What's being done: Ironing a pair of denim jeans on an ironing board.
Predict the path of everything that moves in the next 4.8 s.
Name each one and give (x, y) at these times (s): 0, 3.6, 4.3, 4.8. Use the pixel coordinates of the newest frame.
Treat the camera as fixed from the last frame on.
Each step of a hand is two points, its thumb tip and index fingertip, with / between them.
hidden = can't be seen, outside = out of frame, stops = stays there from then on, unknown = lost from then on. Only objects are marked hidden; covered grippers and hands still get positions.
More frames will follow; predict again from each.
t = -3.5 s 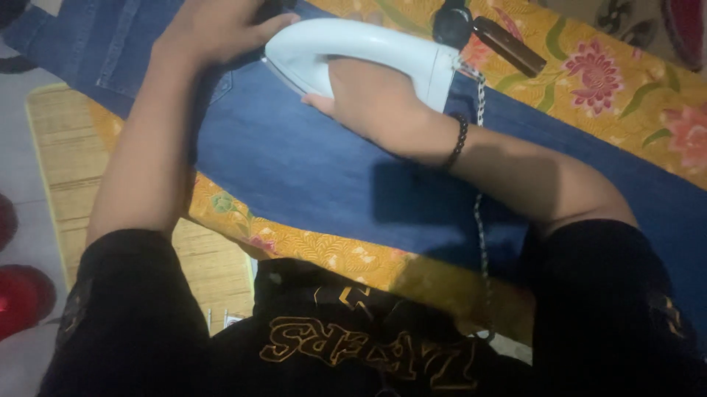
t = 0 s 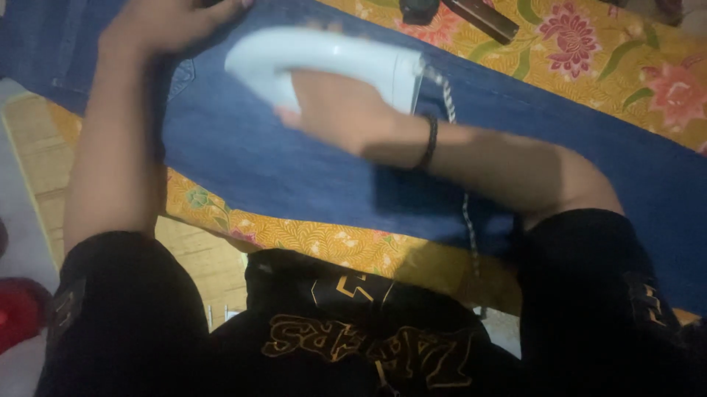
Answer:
light blue clothes iron: (326, 72) (319, 148) (328, 99) (306, 111)
right hand: (282, 112)/(296, 60) (287, 190)/(290, 120) (286, 135)/(305, 55) (268, 146)/(283, 73)

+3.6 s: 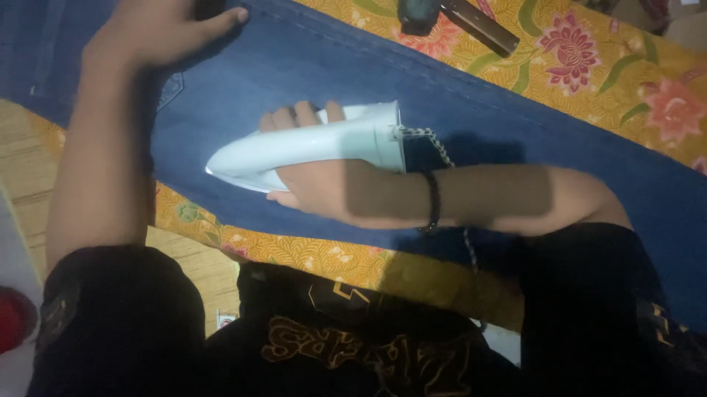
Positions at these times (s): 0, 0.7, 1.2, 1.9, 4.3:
light blue clothes iron: (309, 149) (318, 99) (296, 112) (311, 127) (299, 75)
right hand: (278, 192)/(280, 122) (276, 136)/(294, 56) (258, 148)/(273, 74) (274, 164)/(287, 98) (256, 130)/(271, 85)

